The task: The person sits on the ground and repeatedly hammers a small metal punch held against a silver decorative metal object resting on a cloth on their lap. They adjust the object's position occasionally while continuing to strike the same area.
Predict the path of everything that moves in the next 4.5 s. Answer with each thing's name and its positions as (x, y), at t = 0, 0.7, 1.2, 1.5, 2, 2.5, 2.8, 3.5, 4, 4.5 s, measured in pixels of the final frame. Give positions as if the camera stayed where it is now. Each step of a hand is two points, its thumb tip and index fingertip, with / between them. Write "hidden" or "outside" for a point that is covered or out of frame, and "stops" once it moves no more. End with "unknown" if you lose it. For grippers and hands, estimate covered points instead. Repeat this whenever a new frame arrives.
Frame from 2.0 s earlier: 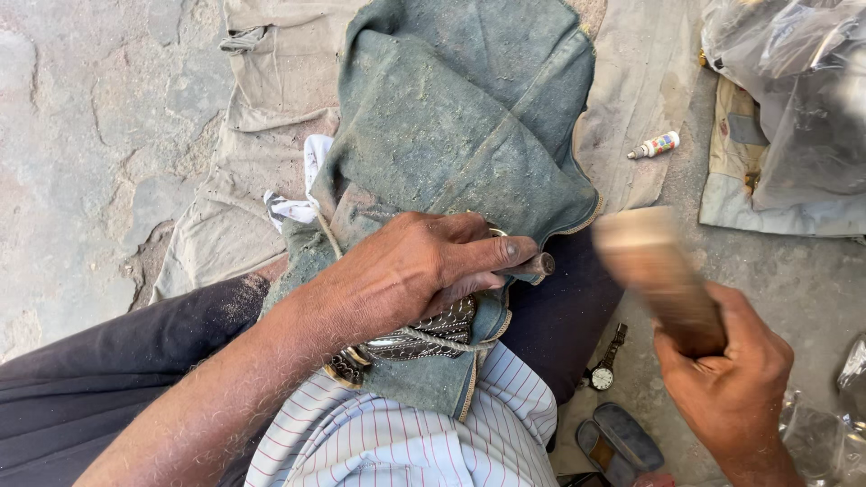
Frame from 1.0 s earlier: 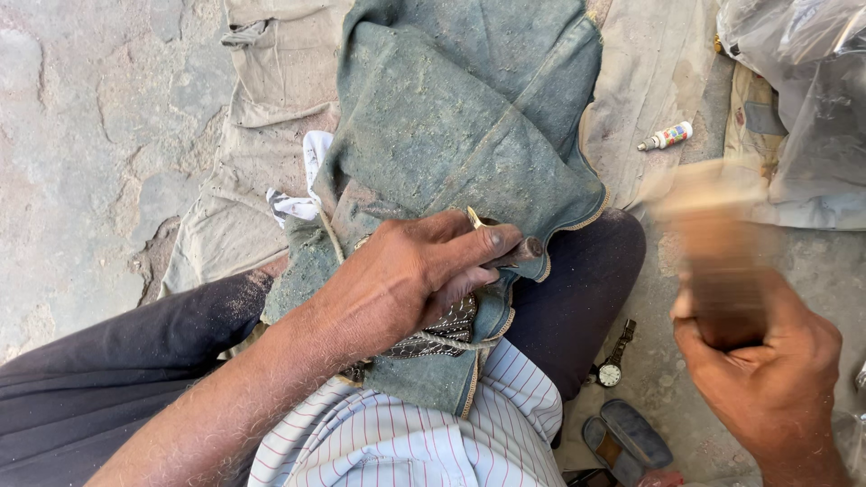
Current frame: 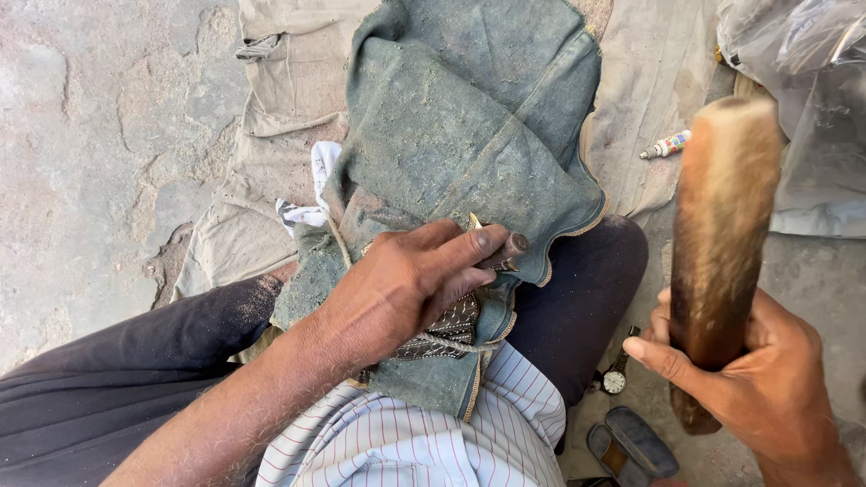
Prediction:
wooden mallet stick: (720, 257) (684, 280) (616, 298) (601, 273) (761, 285) (755, 254) (750, 248) (653, 262) (634, 273) (647, 270)
left hand: (490, 279)/(509, 233) (488, 290)/(515, 244) (491, 292)/(521, 241) (493, 289)/(526, 245) (493, 280)/(517, 234) (492, 277)/(520, 233) (491, 278)/(517, 234) (490, 283)/(514, 234) (479, 276)/(507, 233) (484, 279)/(507, 235)
right hand: (644, 345)/(665, 311) (648, 355)/(679, 310) (629, 359)/(655, 336) (616, 346)/(638, 311) (659, 318)/(683, 297) (668, 316)/(689, 303) (661, 302)/(678, 291) (656, 345)/(677, 327) (668, 339)/(673, 314) (673, 336)/(687, 320)

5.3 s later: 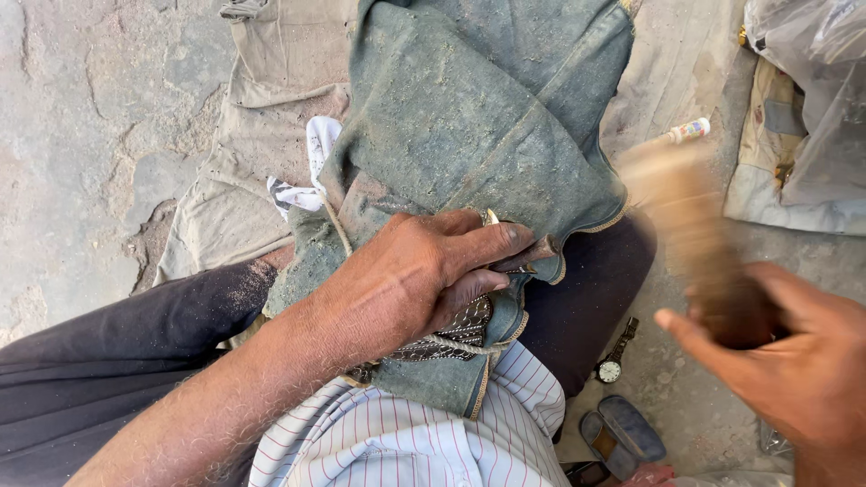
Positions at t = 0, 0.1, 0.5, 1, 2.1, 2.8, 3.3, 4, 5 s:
wooden mallet stick: (701, 243) (796, 319) (619, 323) (776, 273) (670, 275) outside (746, 306) outside (821, 278)
small metal punch: (529, 254) (532, 254) (503, 468) (540, 245) hidden (566, 257) (559, 257) (558, 254) (550, 253)
engraved black and silver vase: (449, 330) (448, 330) (425, 307) (440, 334) (436, 323) (425, 329) (419, 328) (415, 326) (406, 321)
left hand: (503, 284)/(529, 234) (510, 283)/(537, 232) (480, 482)/(506, 452) (531, 279)/(548, 232) (536, 287)/(576, 242) (534, 286)/(569, 240) (526, 286)/(568, 237) (531, 282)/(574, 231) (520, 287)/(563, 229)
right hand: (682, 327)/(713, 307) (710, 312)/(735, 299) (579, 351)/(589, 334) (646, 374)/(668, 339) (725, 324)/(748, 283) (712, 292)/(748, 251) (783, 355)/(809, 307) (792, 324)/(825, 314) (802, 333)/(826, 316)

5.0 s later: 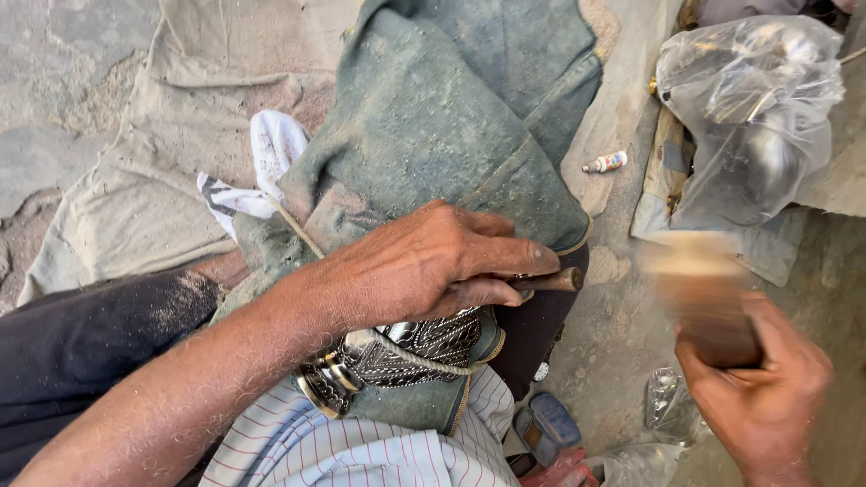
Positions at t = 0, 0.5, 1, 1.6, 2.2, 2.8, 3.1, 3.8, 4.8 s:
wooden mallet stick: (704, 298) (785, 290) (656, 283) (606, 267) (784, 258) (819, 325) (810, 342) (694, 277) (825, 320)
small metal punch: (549, 281) (546, 281) (551, 282) (543, 282) (550, 273) (551, 270) (552, 269) (545, 267) (535, 212)
engraved black and silver vase: (409, 345) (407, 343) (416, 344) (422, 344) (422, 341) (420, 337) (418, 335) (414, 338) (419, 329)
left hand: (521, 311)/(560, 261) (521, 309)/(559, 265) (522, 310)/(560, 262) (523, 312)/(566, 265) (529, 305)/(566, 256) (522, 303)/(563, 251) (521, 304)/(559, 252) (525, 297)/(563, 250) (516, 261)/(539, 196)
right hand: (691, 338)/(707, 325) (682, 329)/(703, 311) (667, 311)/(695, 292) (648, 312)/(660, 288) (683, 322)/(704, 303) (714, 330)/(747, 310) (722, 328)/(742, 323) (727, 338)/(746, 299) (726, 320)/(764, 313)

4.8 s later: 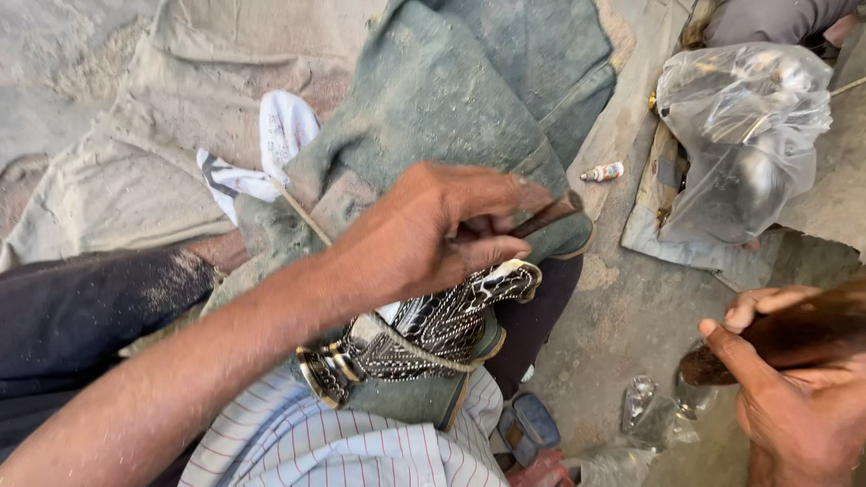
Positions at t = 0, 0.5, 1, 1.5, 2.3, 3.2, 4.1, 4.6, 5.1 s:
wooden mallet stick: (798, 333) (733, 190) (668, 227) (706, 179) (803, 336) (775, 270) (712, 291) (708, 284) outside
small metal punch: (545, 216) (517, 213) (522, 208) (522, 214) (542, 220) (549, 239) (552, 238) (545, 238) (553, 229)
engraved black and silver vase: (422, 327) (419, 331) (423, 326) (421, 328) (415, 325) (411, 321) (413, 319) stops
left hand: (523, 263)/(550, 200) (511, 252)/(520, 198) (513, 253)/(527, 191) (514, 257)/(534, 191) (535, 261)/(539, 223) (529, 273)/(551, 233) (529, 274)/(565, 225) stops
right hand: (707, 329)/(744, 324) (734, 285)/(747, 241) (717, 282)/(710, 239) (692, 272)/(700, 224) (734, 335)/(780, 294) (751, 358)/(770, 323) (740, 346)/(761, 330) (745, 347)/(784, 329) (762, 328)/(799, 330)

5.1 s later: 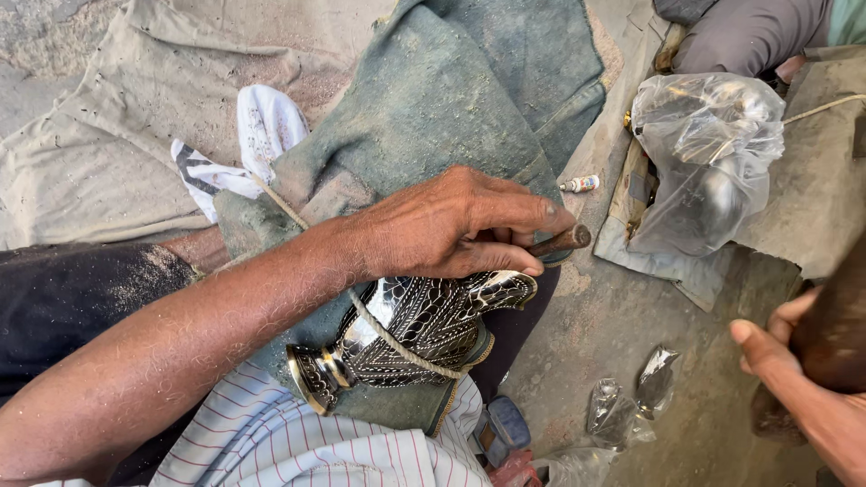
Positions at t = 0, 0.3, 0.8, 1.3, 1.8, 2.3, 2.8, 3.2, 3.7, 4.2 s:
wooden mallet stick: (828, 331) (698, 293) (759, 249) (700, 275) (823, 224) (779, 242) (789, 223) (682, 248) (755, 213) (763, 227)
small metal punch: (558, 243) (549, 246) (548, 228) (548, 237) (543, 223) (551, 167) (527, 227) (538, 238) (537, 241) (545, 248)
engraved black and silver vase: (410, 327) (410, 328) (405, 327) (411, 329) (407, 329) (409, 330) (416, 355) (424, 362) stops
left hand: (534, 279)/(567, 234) (533, 280)/(548, 242) (531, 269)/(556, 222) (533, 274)/(547, 232) (529, 266)/(546, 223) (536, 234)/(545, 188) (527, 276)/(533, 224) (529, 280)/(543, 219) (532, 281)/(546, 227) (535, 292)/(555, 236)
right hand: (735, 338)/(767, 341) (734, 337)/(764, 328) (721, 336)/(746, 326) (731, 335)/(760, 327) (730, 314)/(760, 310) (687, 315)/(710, 304) (690, 331)/(708, 293) (739, 312)/(752, 260) (746, 331)/(743, 274) (740, 333)/(745, 279)

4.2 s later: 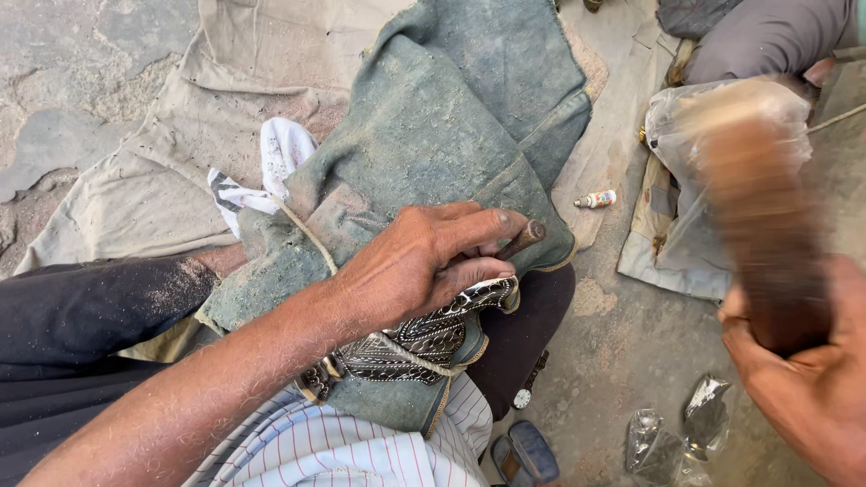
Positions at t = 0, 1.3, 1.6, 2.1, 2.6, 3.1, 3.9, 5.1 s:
wooden mallet stick: (760, 223) (667, 282) (671, 286) (817, 266) (736, 277) (820, 343) (804, 381) (718, 324)
small metal punch: (522, 239) (531, 253) (529, 254) (533, 256) (534, 259) (531, 253) (547, 262) (557, 284)
left hand: (515, 279)/(531, 228) (512, 288)/(543, 234) (512, 286)/(544, 235) (512, 290)/(543, 241) (513, 292)/(532, 245) (513, 288)/(525, 248) (523, 294)/(544, 253) (529, 302)/(563, 265)
right hand: (749, 333)/(747, 276) (726, 343)/(743, 304) (739, 341)/(740, 311) (720, 336)/(741, 290) (722, 342)/(730, 305) (739, 343)/(755, 330) (721, 355)/(764, 340) (709, 364)/(728, 354)

